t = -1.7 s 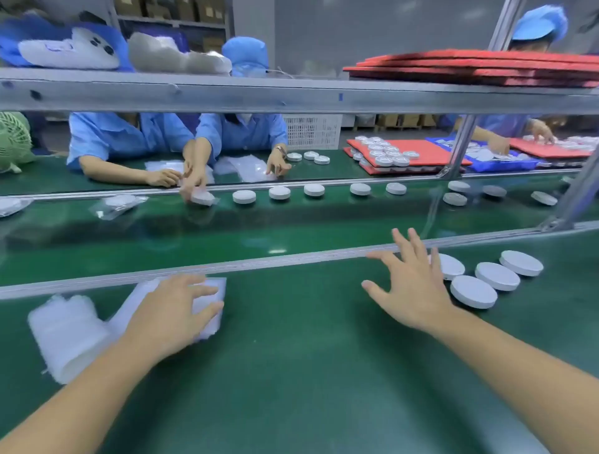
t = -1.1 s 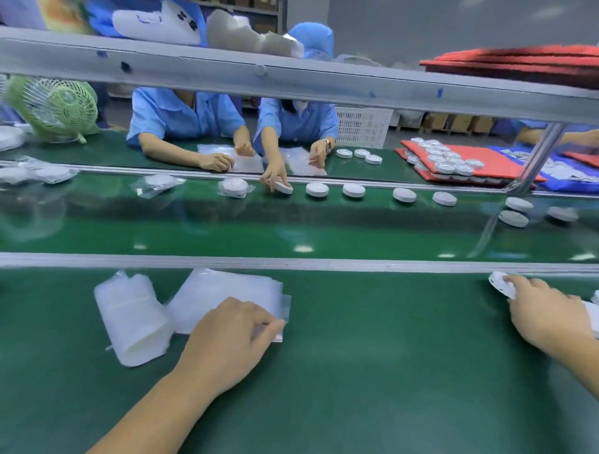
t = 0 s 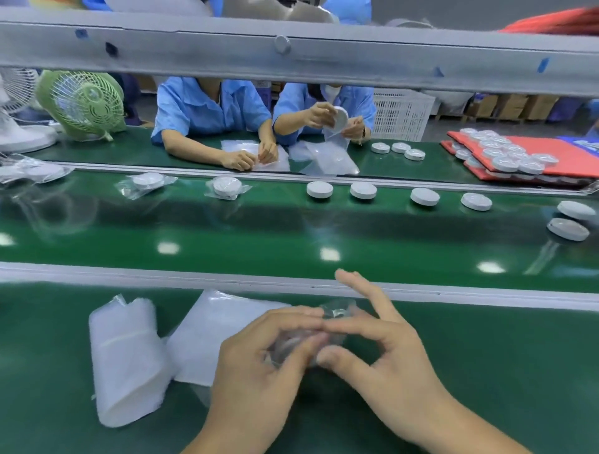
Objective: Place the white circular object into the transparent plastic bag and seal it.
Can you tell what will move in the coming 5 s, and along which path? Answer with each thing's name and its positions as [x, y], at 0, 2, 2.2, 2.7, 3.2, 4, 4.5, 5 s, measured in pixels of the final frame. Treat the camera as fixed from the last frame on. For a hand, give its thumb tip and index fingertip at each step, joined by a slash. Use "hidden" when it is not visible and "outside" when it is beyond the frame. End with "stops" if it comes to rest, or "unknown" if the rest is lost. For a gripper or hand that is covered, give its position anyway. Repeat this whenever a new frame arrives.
white round disc: [304, 344] [234, 242] stops
white round disc: hidden hidden hidden [303, 403] [318, 205] [311, 256] stops
clear plastic bag: [314, 335] [233, 250] stops
clear plastic bag: hidden outside hidden [303, 382] [317, 204] [313, 262] stops
clear plastic bag: hidden hidden hidden hidden hidden [311, 359] [323, 364] [322, 362]
left hand: [320, 339]/[323, 323] [323, 362]/[329, 360] [343, 375]/[352, 352] [319, 309]/[313, 286] [306, 356]/[305, 361] [314, 338]/[307, 352] [322, 335]/[321, 345] [321, 337]/[318, 345]
right hand: [315, 356]/[309, 328] [453, 400]/[397, 366] [367, 368]/[353, 352] [317, 303]/[318, 302] [323, 226]/[327, 226] [452, 298]/[460, 280] unknown

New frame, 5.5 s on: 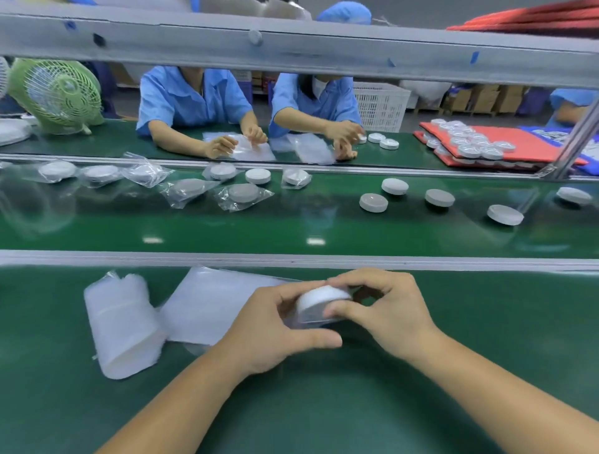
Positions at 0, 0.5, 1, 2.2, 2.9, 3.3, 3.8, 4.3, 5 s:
white round disc: [321, 303] [317, 265] [102, 173] stops
white round disc: hidden hidden hidden [428, 283] [327, 292] [314, 294] [311, 183] [166, 186] [166, 186]
white round disc: [505, 215] [505, 215] [505, 215] [505, 215] [505, 215] [505, 215] [505, 215] [340, 188] [292, 246]
clear plastic bag: [314, 309] [319, 260] [100, 175] stops
clear plastic bag: hidden hidden hidden [300, 306] [296, 302] [308, 287] [310, 185] [168, 188] [168, 188]
clear plastic bag: hidden hidden hidden hidden hidden hidden hidden [276, 296] [295, 291]
left hand: [338, 330]/[333, 287] [303, 237]/[299, 228] [300, 319]/[298, 317] [305, 305]/[309, 306] [298, 294]/[306, 292] [317, 273]/[313, 264] [298, 315]/[293, 307] [285, 298]/[288, 302] [292, 268]/[295, 255]
right hand: [323, 310]/[327, 284] [313, 239]/[315, 237] [321, 212]/[318, 209] [439, 330]/[413, 321] [361, 292]/[340, 284] [312, 305]/[307, 273] [324, 205]/[317, 206] [368, 224]/[362, 206] [290, 288]/[288, 263]

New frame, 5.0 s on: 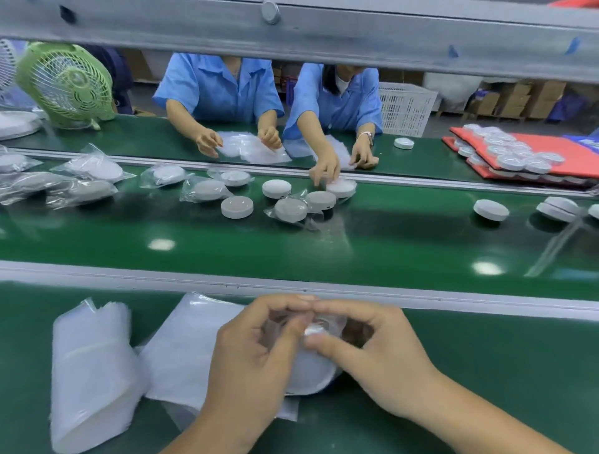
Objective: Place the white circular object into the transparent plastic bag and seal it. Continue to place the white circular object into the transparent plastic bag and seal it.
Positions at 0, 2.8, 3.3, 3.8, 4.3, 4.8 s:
white round disc: [309, 360] [30, 228] stops
clear plastic bag: [307, 351] [229, 220] stops
clear plastic bag: hidden hidden hidden hidden [266, 366] [250, 390]

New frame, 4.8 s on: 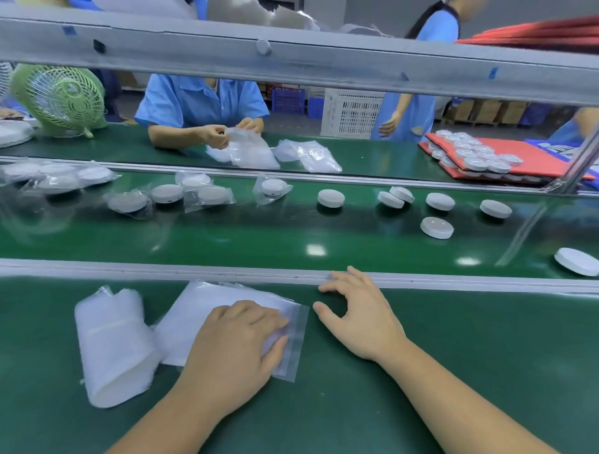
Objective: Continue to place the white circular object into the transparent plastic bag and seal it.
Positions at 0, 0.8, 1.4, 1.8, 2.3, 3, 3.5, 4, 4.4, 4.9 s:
white round disc: [436, 227] [436, 227] [436, 227] [436, 227] [436, 227] [323, 224] [272, 293] [273, 226] [330, 213] [312, 213]
white round disc: [577, 261] [577, 261] [577, 261] [577, 261] [577, 261] [577, 261] [577, 261] [577, 261] [443, 265] [391, 266]
clear plastic bag: [267, 332] [267, 332] [267, 332] [267, 332] [267, 324] [248, 308] [263, 317] [290, 258] [331, 213] [313, 210]
left hand: [282, 337]/[284, 331] [281, 344]/[281, 338] [283, 346]/[284, 340] [282, 345]/[283, 339] [283, 353]/[281, 362] [264, 324]/[270, 329] [272, 321]/[279, 312] [285, 287]/[277, 260] [293, 372]/[292, 367] [282, 339]/[286, 343]
right hand: [318, 305]/[319, 289] [319, 305]/[319, 296] [323, 305]/[323, 299] [322, 305]/[322, 299] [316, 303]/[314, 294] [338, 229]/[341, 220] [306, 324]/[293, 312] [300, 253]/[327, 272] [339, 228]/[339, 227] [397, 275]/[389, 256]

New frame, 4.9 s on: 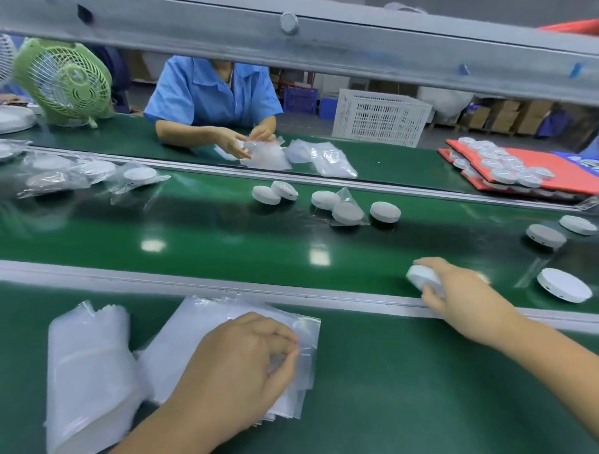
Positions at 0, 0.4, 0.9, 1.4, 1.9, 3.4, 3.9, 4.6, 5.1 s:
white round disc: [426, 279] [316, 363] [322, 258] [170, 194] stops
white round disc: [563, 285] [563, 285] [563, 285] [563, 285] [563, 285] [292, 305] [242, 192] stops
white round disc: hidden hidden hidden hidden [522, 255] [522, 255] [522, 255] [380, 295] [299, 291]
clear plastic bag: [285, 346] [298, 364] [328, 254] [167, 198] stops
clear plastic bag: hidden hidden hidden hidden [280, 343] [294, 298] [239, 196] stops
clear plastic bag: hidden hidden hidden hidden hidden hidden [279, 313] [300, 324] [303, 296]
left hand: [298, 359]/[300, 361] [332, 367]/[330, 324] [311, 331]/[311, 292] [309, 375]/[310, 375] [303, 362]/[305, 360] [310, 310]/[298, 271] [308, 381]/[306, 381] [303, 330]/[306, 334] [309, 302]/[302, 291]
right hand: [424, 288]/[415, 266] [336, 350]/[328, 333] [331, 244]/[335, 243] [321, 268]/[316, 261] [303, 339]/[306, 293] [305, 289]/[305, 282] [362, 221]/[356, 220] [402, 299]/[385, 288] [307, 340]/[301, 306]

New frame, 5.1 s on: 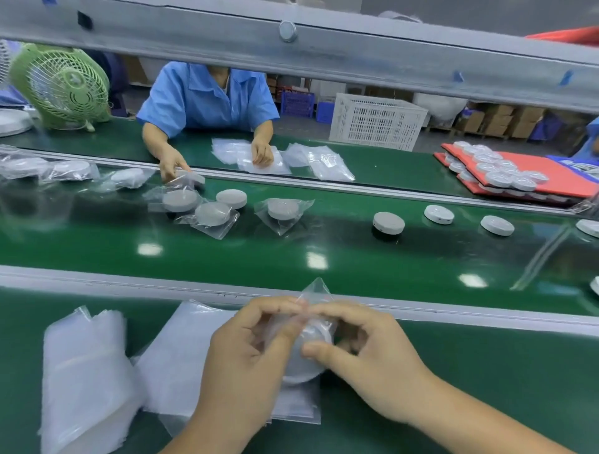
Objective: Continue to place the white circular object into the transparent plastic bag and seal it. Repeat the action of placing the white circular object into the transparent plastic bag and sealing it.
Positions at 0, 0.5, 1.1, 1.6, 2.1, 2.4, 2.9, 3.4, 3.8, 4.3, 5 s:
white round disc: [301, 349] [322, 210] [296, 217] stops
white round disc: [388, 223] [388, 223] [335, 252] [337, 323] [352, 359] [358, 340] [324, 212] [289, 210] stops
white round disc: [595, 286] [595, 286] [595, 286] [595, 286] [595, 286] [595, 286] [595, 286] [595, 286] [429, 279] [350, 315] [315, 211]
clear plastic bag: [303, 332] [319, 211] [294, 219] stops
clear plastic bag: hidden hidden [267, 327] [278, 361] [322, 357] [344, 338] [324, 214] [291, 212] stops
clear plastic bag: hidden hidden hidden hidden hidden hidden [287, 359] [294, 356] [295, 350] [320, 335] [318, 217]
left hand: [308, 317]/[301, 306] [325, 380]/[322, 388] [291, 343]/[294, 345] [300, 371]/[298, 373] [305, 352]/[311, 349] [329, 337]/[326, 318] [303, 357]/[301, 362] [309, 375]/[307, 384] [305, 340]/[305, 347] [332, 372]/[323, 307] [325, 388]/[329, 370]
right hand: [306, 357]/[299, 322] [337, 230]/[325, 231] [352, 265]/[350, 259] [359, 333]/[355, 320] [348, 360]/[339, 353] [318, 375]/[316, 335] [324, 234]/[318, 228] [425, 255]/[439, 241] [429, 274]/[421, 261] [346, 323]/[347, 308] [335, 230]/[323, 229]

